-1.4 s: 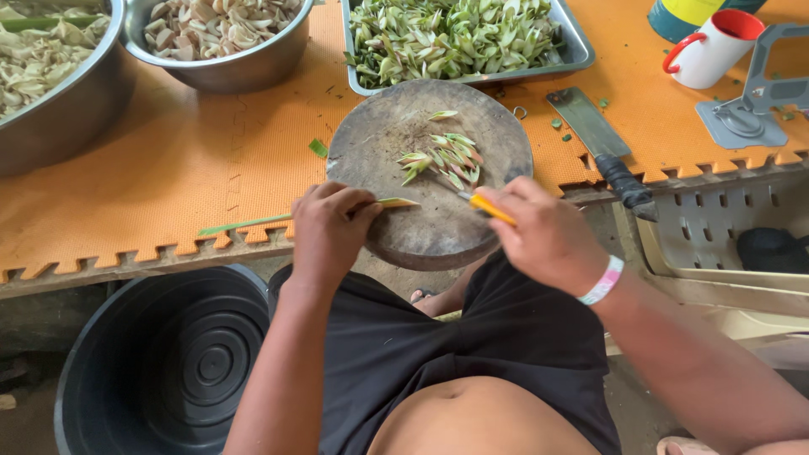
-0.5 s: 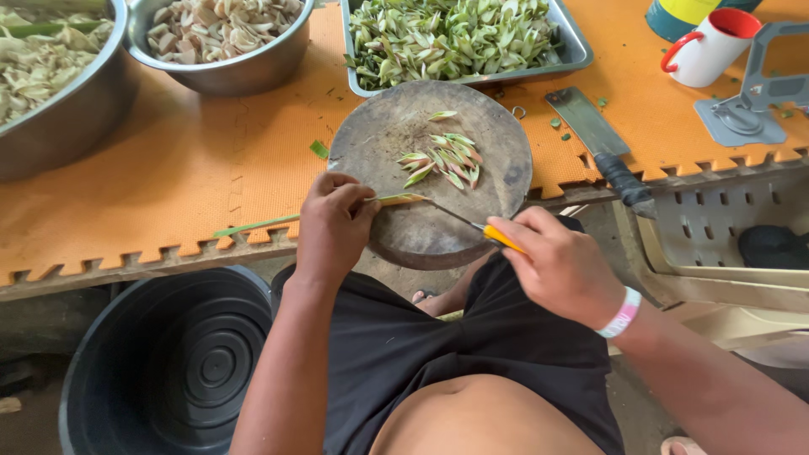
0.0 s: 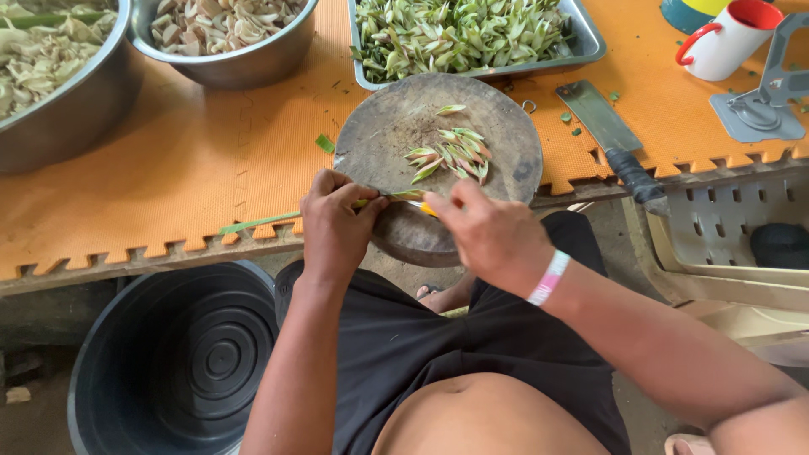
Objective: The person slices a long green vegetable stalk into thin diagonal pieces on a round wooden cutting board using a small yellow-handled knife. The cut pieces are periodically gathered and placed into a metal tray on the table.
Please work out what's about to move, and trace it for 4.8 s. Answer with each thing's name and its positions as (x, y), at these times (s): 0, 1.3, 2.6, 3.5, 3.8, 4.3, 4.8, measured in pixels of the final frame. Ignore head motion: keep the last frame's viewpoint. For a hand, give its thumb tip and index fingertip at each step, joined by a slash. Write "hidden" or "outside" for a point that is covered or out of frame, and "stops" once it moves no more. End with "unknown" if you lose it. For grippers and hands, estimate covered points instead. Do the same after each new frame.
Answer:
small yellow-handled knife: (422, 206) (424, 200) (474, 224) (441, 208) (449, 212) (456, 214) (483, 225)
long green vegetable stalk: (311, 212) (323, 208) (340, 206) (346, 209) (342, 209) (350, 212) (351, 210)
right hand: (455, 225)/(428, 198) (451, 217)/(429, 193) (502, 243)/(477, 215) (466, 227)/(444, 198) (480, 228)/(452, 201) (482, 239)/(463, 205) (506, 244)/(485, 216)

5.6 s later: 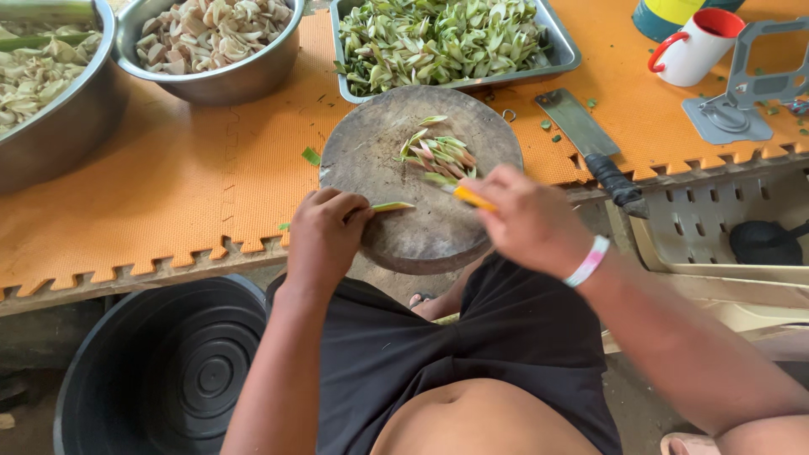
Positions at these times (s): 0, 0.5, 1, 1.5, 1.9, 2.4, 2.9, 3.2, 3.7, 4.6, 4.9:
small yellow-handled knife: (460, 192) (449, 224) (436, 222) (472, 233) (461, 221) (457, 215) (456, 226) (456, 221) (470, 217) (437, 220) (478, 229)
long green vegetable stalk: (351, 212) (352, 212) (367, 209) (369, 207) (384, 208) (375, 210) stops
right hand: (482, 215)/(463, 186) (471, 242)/(451, 214) (459, 242)/(440, 214) (493, 254)/(476, 225) (485, 245)/(468, 213) (474, 239)/(460, 208) (475, 247)/(461, 217) (477, 241)/(462, 212) (489, 239)/(473, 209) (458, 244)/(441, 212) (498, 252)/(480, 222)

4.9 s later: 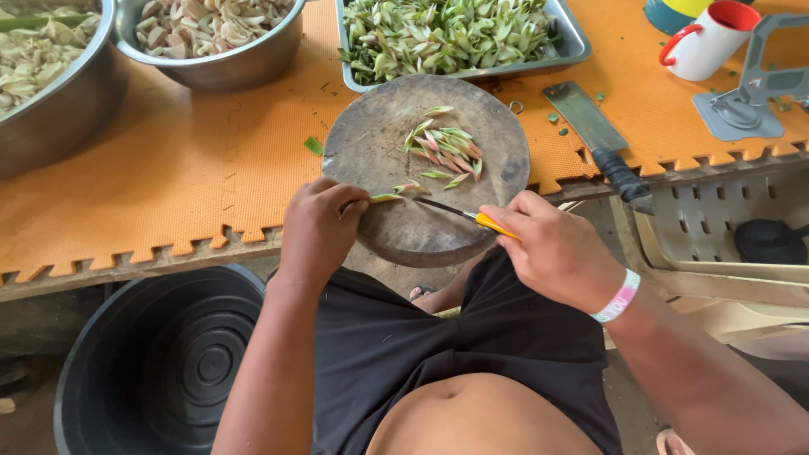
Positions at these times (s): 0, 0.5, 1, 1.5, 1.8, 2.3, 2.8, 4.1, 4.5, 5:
small yellow-handled knife: (478, 219) (477, 182) (407, 203) (472, 217) (427, 204) (449, 214) (417, 211) (450, 219) stops
left hand: (365, 202)/(366, 196) (363, 205)/(362, 197) (368, 202)/(363, 193) (359, 205)/(359, 190) (356, 200)/(359, 196) (354, 201)/(358, 193) (369, 207)/(370, 197) (368, 212)/(367, 202) (363, 211)/(364, 203) (345, 205)/(348, 198)
right hand: (498, 242)/(480, 211) (490, 206)/(478, 177) (436, 217)/(412, 195) (494, 240)/(476, 209) (452, 225)/(431, 196) (478, 229)/(452, 205) (442, 229)/(421, 203) (474, 241)/(456, 211) stops

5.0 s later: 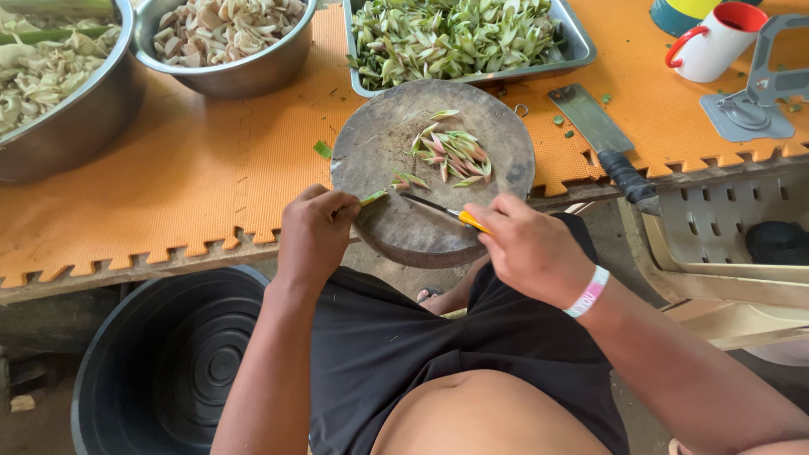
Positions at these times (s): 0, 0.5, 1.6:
small yellow-handled knife: (461, 216) (419, 213) (497, 111)
long green vegetable stalk: (369, 200) (391, 199) (417, 193)
left hand: (354, 207)/(357, 201) (375, 208)/(375, 199) (394, 169)/(407, 159)
right hand: (482, 242)/(467, 212) (440, 230)/(421, 204) (503, 136)/(504, 121)

